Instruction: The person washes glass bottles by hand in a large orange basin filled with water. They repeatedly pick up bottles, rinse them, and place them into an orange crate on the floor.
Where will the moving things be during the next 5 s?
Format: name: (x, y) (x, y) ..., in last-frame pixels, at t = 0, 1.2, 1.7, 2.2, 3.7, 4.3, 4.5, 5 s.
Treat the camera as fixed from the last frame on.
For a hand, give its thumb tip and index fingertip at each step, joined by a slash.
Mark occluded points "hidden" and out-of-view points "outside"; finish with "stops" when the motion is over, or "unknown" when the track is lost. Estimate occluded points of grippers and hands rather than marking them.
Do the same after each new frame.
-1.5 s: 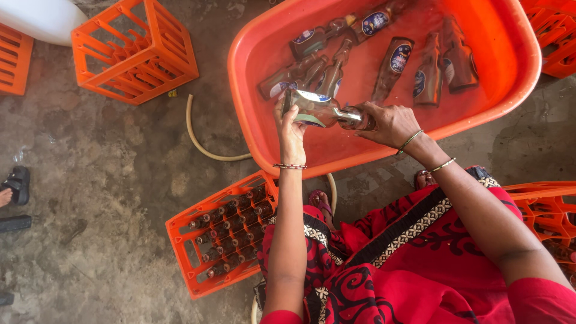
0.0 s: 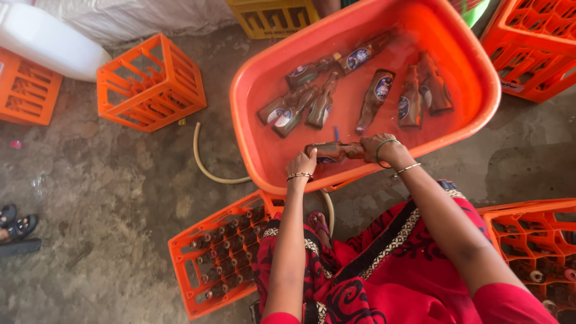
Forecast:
glass soda bottle with blue label: (335, 152) (342, 129) (327, 120) (324, 117) (311, 117) (310, 110) (291, 109) (215, 246)
left hand: (317, 146)/(303, 155) (340, 156)/(328, 137) (307, 121)/(300, 109) (307, 121)/(287, 100) (283, 121)/(278, 100) (342, 125)/(344, 115) (319, 107)/(320, 102) (232, 256)/(225, 254)
right hand: (363, 160)/(362, 147) (354, 133)/(360, 111) (366, 108)/(367, 103) (356, 125)/(356, 105) (337, 145)/(338, 124) (321, 148)/(321, 137) (325, 140)/(330, 127) (344, 167)/(346, 153)

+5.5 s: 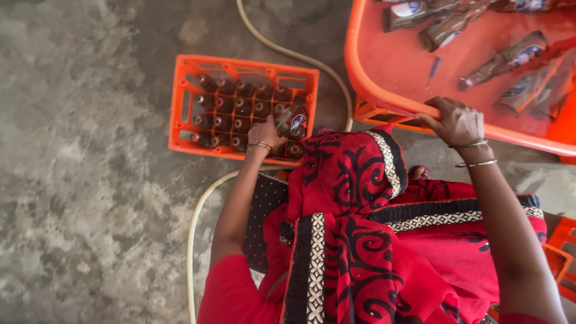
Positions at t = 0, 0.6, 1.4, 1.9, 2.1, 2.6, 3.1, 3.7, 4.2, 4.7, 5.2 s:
glass soda bottle with blue label: (507, 60) (507, 60) (507, 60) (507, 60) (507, 60) (493, 63) (493, 49) (461, 48) (455, 61) (452, 66) (444, 49)
small purple foil seal: hidden hidden hidden hidden hidden hidden (533, 32) (501, 38) (498, 50) (507, 34) (458, 36)
left hand: (286, 140)/(270, 117) (300, 105)/(300, 98) (311, 90)/(305, 69) outside (445, 22)/(450, 26) (423, 31)/(425, 36) (444, 67)/(439, 37) (427, 74)/(435, 38) (420, 90)/(424, 54) (425, 96)/(440, 66) (450, 68)/(443, 35)
right hand: (416, 117)/(429, 105) (409, 115)/(426, 107) (403, 108)/(423, 94) outside (559, 77)/(545, 71) (472, 75)/(470, 50) (494, 42)/(521, 32) (514, 47)/(522, 35) (507, 59)/(515, 61) (505, 58)/(517, 21) (447, 53)/(482, 36)

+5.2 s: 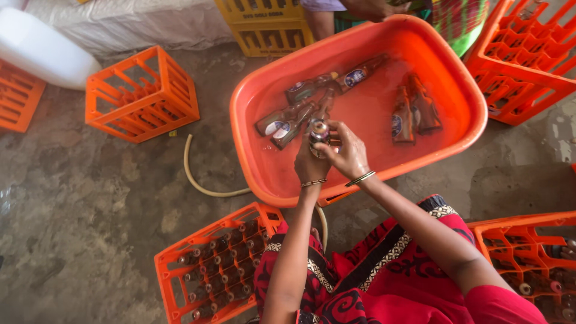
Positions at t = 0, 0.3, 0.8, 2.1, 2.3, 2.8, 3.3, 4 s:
glass soda bottle with blue label: (319, 140) (323, 141) (326, 144) (325, 146) (328, 146) (328, 145) (322, 158) (325, 171)
small purple foil seal: (319, 129) (325, 128) (327, 135) (327, 137) (331, 135) (332, 135) (341, 144) (355, 162)
left hand: (336, 144)/(314, 130) (339, 147)/(318, 129) (343, 159)/(324, 139) (341, 156)/(324, 143) (341, 158)/(323, 144) (340, 157)/(325, 144) (322, 171)/(319, 146) (321, 182)/(328, 164)
right hand: (316, 146)/(328, 123) (333, 137)/(322, 125) (339, 149)/(327, 130) (336, 152)/(325, 133) (335, 145)/(326, 133) (336, 153)/(326, 128) (353, 149)/(339, 142) (357, 162)/(357, 159)

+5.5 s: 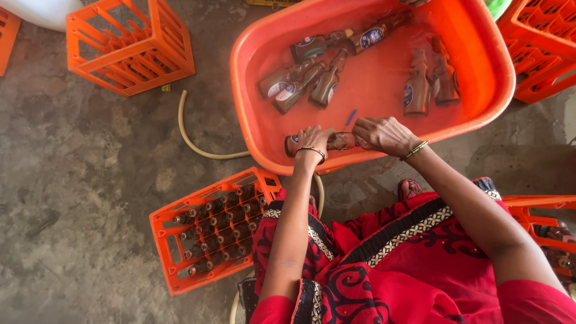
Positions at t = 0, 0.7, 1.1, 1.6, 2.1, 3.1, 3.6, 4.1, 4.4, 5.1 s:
glass soda bottle with blue label: (326, 142) (335, 117) (334, 117) (335, 125) (334, 123) (344, 110) (320, 105) (338, 108) (356, 108) (324, 119)
small purple foil seal: hidden (371, 104) (368, 104) (370, 126) (372, 124) (359, 94) (367, 83) (490, 169) (487, 173) (478, 182)
left hand: (322, 150)/(331, 134) (322, 123)/(340, 101) (322, 121)/(339, 102) (326, 126)/(345, 111) (328, 123)/(347, 110) (356, 120)/(345, 103) (333, 100)/(324, 92) (355, 104)/(349, 92) (365, 106)/(353, 102) (341, 110)/(327, 101)
right hand: (360, 137)/(357, 131) (376, 94)/(372, 95) (359, 122)/(363, 108) (373, 127)/(367, 121) (366, 125)/(366, 120) (368, 91)/(374, 90) (381, 90)/(383, 81) (488, 104)/(496, 88) (342, 99)/(350, 90) (373, 98)/(383, 94)

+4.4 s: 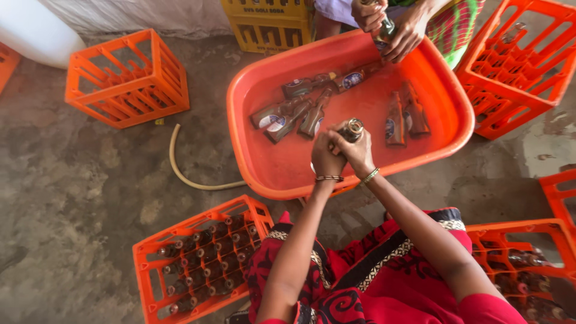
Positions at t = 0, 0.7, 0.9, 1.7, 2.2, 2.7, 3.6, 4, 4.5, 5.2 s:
glass soda bottle with blue label: (340, 141) (311, 152) (307, 150) (323, 130) (331, 135) (335, 138) (319, 138) (316, 137) (317, 136) (323, 145)
left hand: (348, 140)/(337, 137) (326, 143)/(314, 136) (317, 138)/(304, 131) (320, 140)/(301, 125) (293, 133)/(296, 134) (295, 133)/(308, 138) (293, 128)/(284, 125) (296, 129)/(284, 121) (299, 129)/(286, 120) (284, 129)/(288, 134)
right hand: (327, 133)/(334, 125) (355, 134)/(364, 130) (345, 125)/(349, 133) (340, 120)/(344, 113) (355, 120)/(362, 124) (362, 139)/(365, 124) (351, 154)/(354, 134) (351, 156)/(353, 138) (352, 156)/(355, 139) (353, 155)/(357, 135)

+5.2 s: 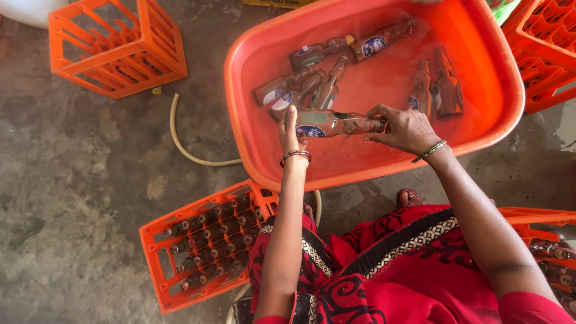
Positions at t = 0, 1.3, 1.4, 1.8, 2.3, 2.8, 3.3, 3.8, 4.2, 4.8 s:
glass soda bottle with blue label: (335, 124) (333, 122) (332, 121) (332, 122) (333, 123) (350, 144) (346, 145) (346, 145) (346, 145) (349, 102)
left hand: (290, 107)/(296, 111) (315, 111)/(303, 103) (316, 112)/(303, 103) (316, 112)/(303, 103) (322, 114)/(308, 103) (338, 157)/(325, 134) (330, 164)/(321, 138) (329, 162)/(322, 137) (330, 160)/(322, 137) (327, 120)/(323, 101)
right hand: (368, 138)/(374, 114) (370, 139)/(374, 118) (370, 139)/(374, 118) (369, 141)/(373, 120) (367, 144)/(372, 127) (382, 150)/(382, 135) (375, 149)/(375, 130) (376, 148)/(376, 131) (370, 149)/(372, 132) (404, 84)/(396, 100)

